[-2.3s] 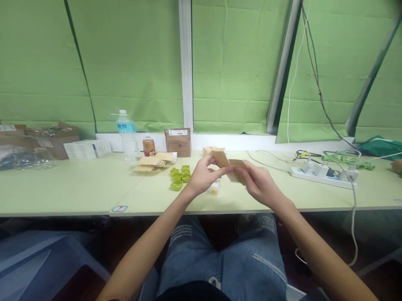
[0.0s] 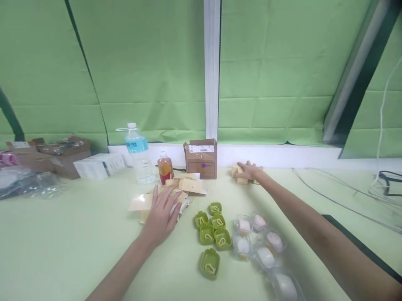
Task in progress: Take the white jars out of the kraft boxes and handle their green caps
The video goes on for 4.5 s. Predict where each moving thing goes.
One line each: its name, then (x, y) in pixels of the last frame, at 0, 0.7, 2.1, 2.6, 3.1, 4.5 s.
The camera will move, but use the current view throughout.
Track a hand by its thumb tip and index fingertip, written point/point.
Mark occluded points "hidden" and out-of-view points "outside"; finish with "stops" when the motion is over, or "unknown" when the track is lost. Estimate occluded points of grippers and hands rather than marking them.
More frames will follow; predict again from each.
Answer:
kraft paper box: (154, 203) (149, 222) (146, 243) stops
kraft paper box: hidden hidden (373, 287) (366, 286) outside outside
kraft paper box: (239, 174) (268, 205) (279, 211) stops
kraft paper box: (252, 176) (282, 204) (290, 205) stops
white jar in clear shell: (286, 287) (286, 287) (279, 249) (249, 217) (263, 243) (263, 243)
white jar in clear shell: (244, 226) (244, 226) (248, 223) (250, 223) stops
white jar in clear shell: (259, 222) (259, 222) (264, 217) (266, 219) (269, 222) (269, 222)
white jar in clear shell: (274, 242) (274, 242) hidden (259, 210) (272, 233) (272, 233)
left hand: (177, 206)/(183, 195) (181, 210)/(188, 201) (299, 270)/(289, 235) (259, 227)/(261, 207) (342, 287)/(330, 255) (332, 290)/(334, 280)
right hand: (234, 175)/(239, 166) (276, 211)/(271, 191) (336, 280)/(352, 231) (334, 280)/(347, 228) (325, 284)/(344, 252) (332, 286)/(323, 258)

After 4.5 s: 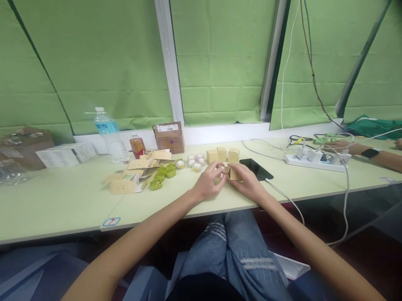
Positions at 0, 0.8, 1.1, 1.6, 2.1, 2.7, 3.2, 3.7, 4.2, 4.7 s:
kraft paper box: (232, 173) (229, 176) (233, 173) (233, 173) (246, 177) stops
green plastic cap: hidden hidden (224, 170) (205, 166) (197, 165) hidden hidden hidden (195, 156) (194, 159)
white jar in clear shell: hidden hidden hidden (206, 173) (197, 170) (204, 163) (204, 163) (206, 161) (204, 160) (202, 172)
left hand: (225, 177)/(229, 175) (224, 176)/(226, 176) (217, 167)/(217, 170) (202, 161)/(203, 164) (197, 158)/(196, 161) (205, 161)/(210, 156) (205, 159)/(210, 159) (205, 156)/(209, 157) (194, 148)/(195, 153) (194, 153)/(195, 155)
right hand: (229, 179)/(225, 167) (228, 182)/(221, 171) (231, 178)/(226, 166) (227, 178)/(223, 168) (199, 169)/(194, 158) (205, 167)/(202, 152) (207, 165)/(202, 152) (206, 162)/(201, 153) (203, 164)/(201, 156) (202, 168)/(201, 160)

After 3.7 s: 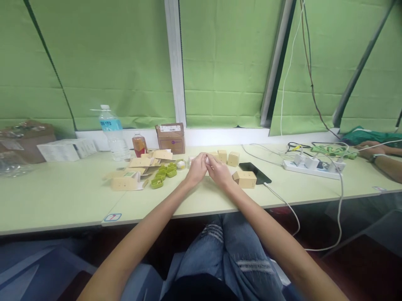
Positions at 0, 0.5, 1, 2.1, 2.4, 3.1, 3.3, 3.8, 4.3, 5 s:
kraft paper box: (246, 179) (246, 179) (246, 179) (246, 179) (246, 179) (246, 179) (246, 179) (246, 179) (243, 181) (238, 170)
green plastic cap: hidden (197, 157) (196, 160) (203, 164) (203, 164) (198, 162) (202, 165) (180, 171) (174, 170) (171, 178)
white jar in clear shell: (207, 162) (206, 162) (204, 173) stops
left hand: (206, 158)/(210, 159) (197, 149)/(197, 154) (195, 155)/(197, 156) (210, 162)/(210, 162) (210, 161)/(210, 161) (198, 154)/(200, 157) (204, 155)/(207, 160) (188, 169)/(184, 168) (180, 169)/(180, 167) (230, 185)/(226, 170)
right hand: (207, 164)/(203, 155) (205, 165)/(203, 158) (203, 170)/(202, 161) (207, 165)/(208, 169) (208, 164)/(208, 168) (211, 162)/(210, 163) (207, 163)/(208, 164) (218, 161)/(213, 159) (246, 185)/(241, 175) (232, 184)/(237, 153)

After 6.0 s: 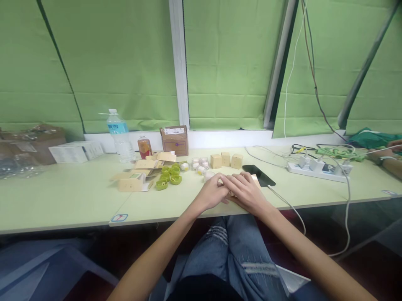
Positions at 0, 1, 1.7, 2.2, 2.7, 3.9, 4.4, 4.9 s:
kraft paper box: (239, 184) (235, 180) (230, 178) (128, 166) (133, 169) (119, 177) stops
kraft paper box: (237, 161) (237, 161) (237, 161) (237, 161) (236, 161) (227, 180) (236, 179) (236, 184)
left hand: (232, 187)/(233, 184) (230, 190)/(241, 187) (226, 176)/(223, 178) (133, 162)/(136, 162) (145, 157)/(140, 152) (226, 163)/(224, 170) (236, 184)/(232, 171) (234, 184)/(229, 180)
right hand: (226, 192)/(218, 177) (232, 185)/(233, 164) (233, 184)/(229, 162) (245, 175)/(240, 160) (233, 159)/(236, 147) (234, 189)/(229, 169) (237, 181)/(232, 171) (229, 193)/(231, 180)

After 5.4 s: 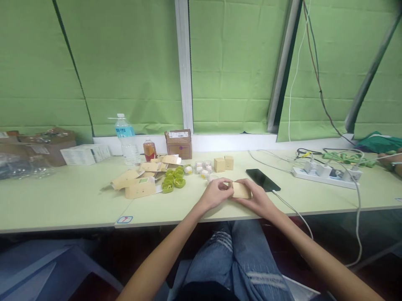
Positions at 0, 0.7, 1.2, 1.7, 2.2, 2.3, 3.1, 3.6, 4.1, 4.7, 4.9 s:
kraft paper box: (241, 190) (241, 188) (239, 189) (240, 186) (237, 183) (237, 181) (238, 182) (234, 186) (234, 187) (230, 187) (237, 187)
green plastic cap: hidden hidden hidden (230, 184) (212, 179) (209, 178) (213, 186) (210, 187) (209, 184) (200, 183) (197, 176)
white jar in clear shell: hidden hidden hidden hidden (213, 185) (211, 183) (213, 191) (210, 192) (208, 188) (205, 180) (201, 182)
left hand: (234, 192)/(236, 185) (233, 185)/(232, 192) (232, 192)/(234, 188) (225, 182)/(226, 185) (207, 175)/(208, 177) (204, 174)/(204, 176) (210, 180)/(209, 182) (209, 181)/(213, 180) (214, 184)/(214, 188) (209, 166)/(210, 175) (202, 162)/(208, 175)
right hand: (234, 199)/(235, 186) (234, 197)/(236, 184) (233, 197)/(236, 184) (234, 193)/(237, 180) (239, 188)/(237, 175) (239, 187)/(236, 175) (239, 188)/(237, 173) (236, 193)/(233, 177) (236, 194)/(233, 177) (220, 191)/(215, 178) (200, 191)/(195, 174)

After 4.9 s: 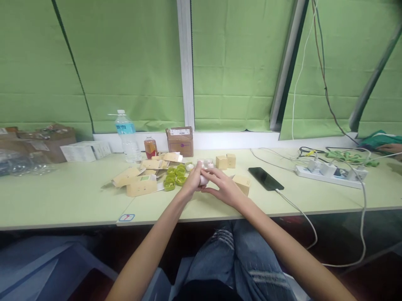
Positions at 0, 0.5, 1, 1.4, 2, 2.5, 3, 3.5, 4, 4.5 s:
green plastic cap: (199, 173) (193, 158) (191, 160) (189, 161) (187, 162) (198, 164) (200, 167) (196, 166) (197, 169) (199, 170)
white jar in clear shell: (203, 180) (198, 159) (205, 164) (203, 164) (200, 176) (202, 177) stops
left hand: (204, 159)/(210, 173) (201, 154)/(200, 156) (203, 161)/(208, 162) (200, 159)/(204, 163) (182, 157)/(185, 157) (194, 157)/(198, 159) (207, 159)/(203, 161) (200, 158)/(201, 161) (202, 161)/(202, 164) (204, 162)/(203, 162)
right hand: (202, 189)/(197, 171) (197, 165)/(194, 151) (205, 169)/(200, 158) (202, 169)/(198, 160) (199, 177)/(198, 174) (201, 169)/(197, 166) (205, 166)/(200, 168) (202, 166)/(199, 167) (203, 170)/(198, 172) (203, 167)/(203, 169)

